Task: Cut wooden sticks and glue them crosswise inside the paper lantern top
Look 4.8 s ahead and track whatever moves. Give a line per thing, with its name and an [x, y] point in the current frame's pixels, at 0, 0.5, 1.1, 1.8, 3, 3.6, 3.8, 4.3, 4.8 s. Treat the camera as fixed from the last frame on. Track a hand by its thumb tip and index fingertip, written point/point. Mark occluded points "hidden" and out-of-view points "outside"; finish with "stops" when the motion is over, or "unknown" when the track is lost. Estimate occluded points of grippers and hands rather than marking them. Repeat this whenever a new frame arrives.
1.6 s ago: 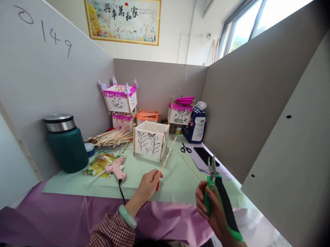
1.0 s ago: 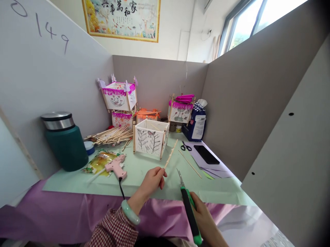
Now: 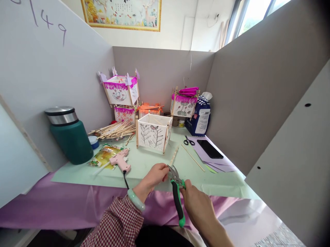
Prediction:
green-handled pruning shears: [177, 184] [175, 180] [173, 178] [173, 176] [175, 178] [186, 164] [183, 162] [185, 164] [185, 164]
notched wooden stick: [173, 159] [169, 156] [168, 155] [167, 156] [170, 156] [168, 154] [168, 154] [171, 156] [171, 156]
left hand: [169, 170]/[169, 175] [167, 169]/[167, 172] [168, 167]/[169, 169] [168, 166]/[170, 168] [168, 169]/[168, 171] [167, 164]/[167, 167] stops
right hand: [182, 187]/[185, 191] [179, 181]/[183, 184] [178, 180]/[182, 182] [178, 178]/[182, 180] [180, 180]/[183, 183] [191, 167]/[192, 170] [189, 166]/[191, 166] [204, 147]/[208, 145] [208, 150]/[212, 148]

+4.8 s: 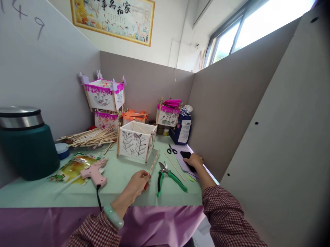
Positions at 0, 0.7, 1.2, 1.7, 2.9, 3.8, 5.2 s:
green-handled pruning shears: [167, 174] [166, 175] [174, 166] [170, 172] [156, 189] [159, 187] [163, 181]
notched wooden stick: [153, 166] [154, 166] [154, 165] [154, 167] [154, 166] [152, 164] [156, 147]
left hand: [150, 175]/[150, 179] [150, 176]/[150, 179] [148, 177]/[151, 178] [149, 176]/[151, 179] [150, 178]/[150, 182] [150, 175]/[150, 179] [153, 168]/[154, 172]
right hand: [189, 158]/[193, 156] [171, 179]/[172, 176] [181, 172]/[179, 170] [167, 174]/[166, 172] [163, 192]/[163, 189] [163, 187]/[160, 188] [162, 192]/[165, 172]

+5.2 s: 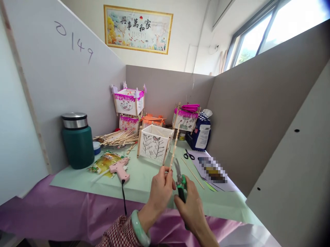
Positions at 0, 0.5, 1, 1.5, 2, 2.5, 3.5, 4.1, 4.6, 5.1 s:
green-handled pruning shears: [181, 184] [174, 184] [170, 182] [168, 185] [165, 186] [165, 189] [167, 190] [166, 191] stops
notched wooden stick: [174, 150] [170, 147] [167, 142] [165, 140] [159, 140] [158, 143] [159, 148] [157, 149] [156, 146] [157, 144]
left hand: [171, 170]/[173, 174] [173, 176]/[174, 173] [166, 172]/[167, 165] [163, 169]/[167, 165] [163, 170]/[166, 167] [162, 170]/[164, 169] [159, 167]/[160, 177] [159, 167]/[157, 178] [159, 167]/[159, 175] [159, 166]/[159, 175]
right hand: [179, 195]/[182, 175] [176, 196]/[180, 176] [167, 189]/[173, 174] [165, 193]/[171, 176] [162, 195]/[166, 178] [163, 197]/[162, 181] [164, 200]/[160, 192] [163, 201]/[159, 192] [162, 201]/[158, 194] [165, 203]/[166, 183]

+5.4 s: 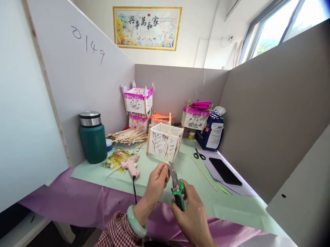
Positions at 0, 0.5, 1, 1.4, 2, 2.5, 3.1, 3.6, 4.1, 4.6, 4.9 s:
notched wooden stick: [169, 142] [173, 140] [172, 141] [177, 149] [175, 144] [175, 145] [172, 143] [172, 146] [172, 147] [169, 143] [169, 144]
left hand: [169, 165]/[168, 175] [170, 166]/[170, 173] [171, 167]/[172, 177] [174, 168]/[175, 177] [174, 168]/[172, 176] [175, 170]/[172, 177] [174, 169]/[172, 178] [172, 168]/[172, 178] [172, 169]/[172, 179] [171, 169]/[170, 181] [171, 169]/[169, 181]
right hand: [177, 200]/[179, 181] [174, 199]/[175, 184] [174, 200]/[174, 189] [176, 201]/[172, 198] [177, 203]/[177, 185] [177, 204]/[175, 186] [175, 205]/[172, 187] [176, 206]/[172, 197] [178, 208]/[175, 194] [176, 206]/[176, 192] [176, 206]/[173, 190]

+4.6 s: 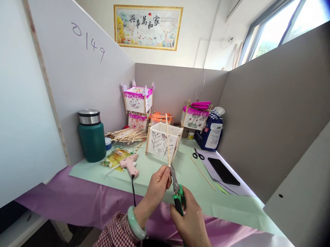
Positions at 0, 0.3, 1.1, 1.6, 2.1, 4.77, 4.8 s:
green-handled pruning shears: [177, 193] [177, 195] [181, 194] [182, 194] [187, 190] [192, 177] [192, 177]
notched wooden stick: [168, 143] [168, 143] [170, 150] [173, 152] [177, 152] hidden hidden
left hand: [170, 169]/[169, 181] [170, 169]/[168, 180] [169, 168]/[170, 179] [172, 169]/[171, 181] [176, 173]/[173, 184] [125, 134]/[122, 130] [125, 134]/[122, 130]
right hand: [175, 206]/[174, 191] [174, 206]/[172, 189] [178, 206]/[173, 197] [181, 207]/[180, 187] [184, 199]/[188, 183] [191, 176]/[192, 175] [191, 176]/[192, 175]

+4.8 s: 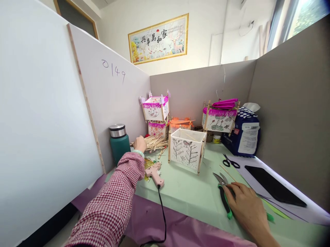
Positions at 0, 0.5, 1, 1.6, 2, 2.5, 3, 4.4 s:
left hand: [148, 142]/[144, 139] [150, 146]/[148, 144] [150, 145]/[147, 142] [140, 127]/[141, 126] [141, 129]/[142, 129] [157, 145]/[156, 143] unknown

